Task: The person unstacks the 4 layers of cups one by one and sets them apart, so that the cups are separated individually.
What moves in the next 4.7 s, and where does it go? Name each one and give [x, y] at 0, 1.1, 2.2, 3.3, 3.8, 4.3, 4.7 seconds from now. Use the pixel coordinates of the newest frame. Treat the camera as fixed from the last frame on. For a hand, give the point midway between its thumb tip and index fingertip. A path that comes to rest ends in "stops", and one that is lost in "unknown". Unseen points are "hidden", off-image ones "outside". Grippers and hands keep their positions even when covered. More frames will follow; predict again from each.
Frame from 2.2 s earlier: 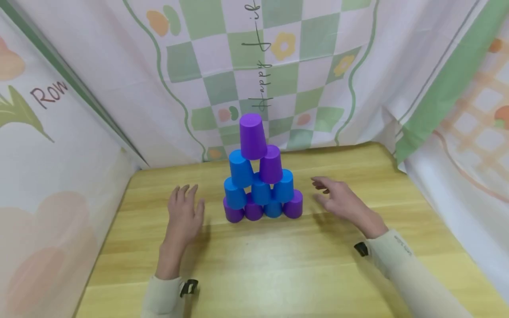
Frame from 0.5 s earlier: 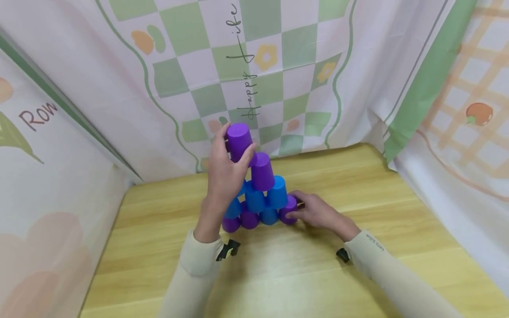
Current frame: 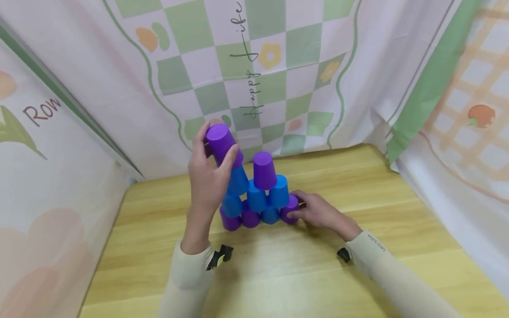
purple plastic cup: [224, 145] [179, 175] [152, 207] [148, 218] stops
left hand: [235, 134] [187, 167] [162, 202] [158, 217] stops

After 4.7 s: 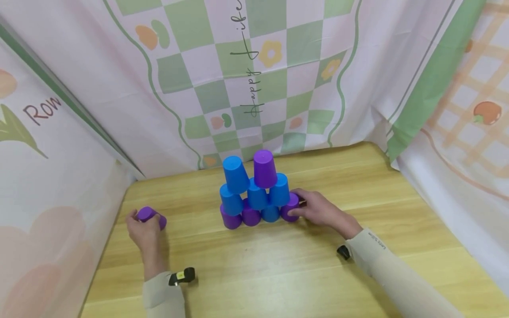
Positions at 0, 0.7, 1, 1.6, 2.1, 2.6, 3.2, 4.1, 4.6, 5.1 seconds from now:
left hand: [156, 215] [149, 194] [155, 182] [190, 170] [214, 167] [234, 165] [245, 166] stops

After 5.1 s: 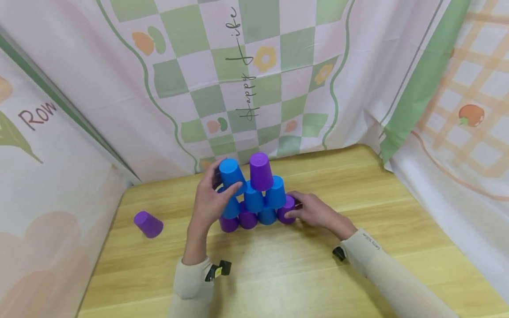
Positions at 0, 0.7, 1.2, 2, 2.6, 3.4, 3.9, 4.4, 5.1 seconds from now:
blue plastic cup: [231, 177] [216, 176] [192, 177] [178, 183] [179, 189] [180, 198] [180, 202] [179, 208] [177, 212]
left hand: [244, 170] [227, 171] [203, 172] [188, 178] [189, 184] [190, 193] [190, 197] [189, 203] [186, 208]

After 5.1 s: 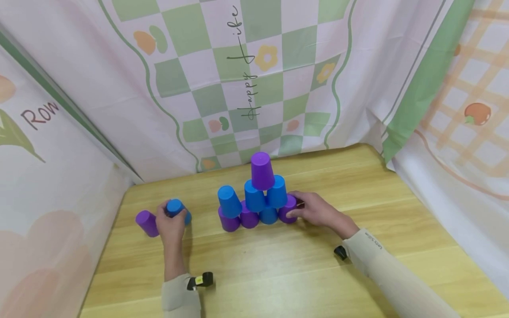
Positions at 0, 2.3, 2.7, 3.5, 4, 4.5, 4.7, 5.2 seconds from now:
left hand: [188, 207] [179, 205] [177, 200] [178, 187] [192, 177] [214, 170] [224, 169] [240, 168]

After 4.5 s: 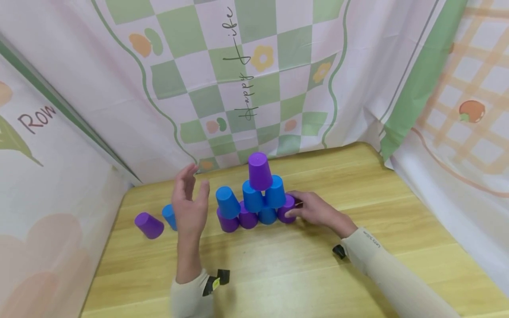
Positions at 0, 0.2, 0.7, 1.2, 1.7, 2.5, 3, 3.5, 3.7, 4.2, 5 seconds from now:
purple plastic cup: [260, 171] [260, 171] [260, 171] [260, 171] [260, 171] [260, 170] [260, 171] [260, 171] [260, 171] [259, 172] [251, 176]
left hand: [211, 171] [221, 170] [237, 169] [255, 167] [267, 165] [271, 165] [271, 165] [271, 165] [271, 165] [270, 166] [261, 170]

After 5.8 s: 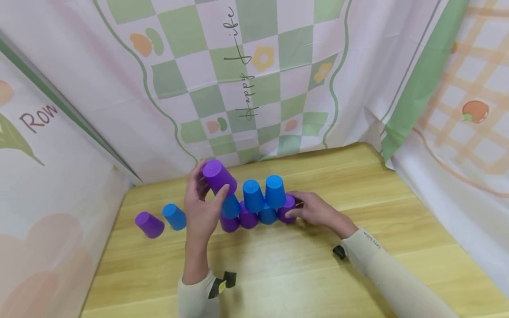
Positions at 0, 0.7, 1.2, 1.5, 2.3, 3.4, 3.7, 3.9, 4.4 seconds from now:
purple plastic cup: [220, 178] [199, 184] [187, 198] [183, 205] [169, 226] [160, 241] stops
left hand: [227, 173] [206, 179] [194, 193] [190, 201] [177, 224] [166, 239] stops

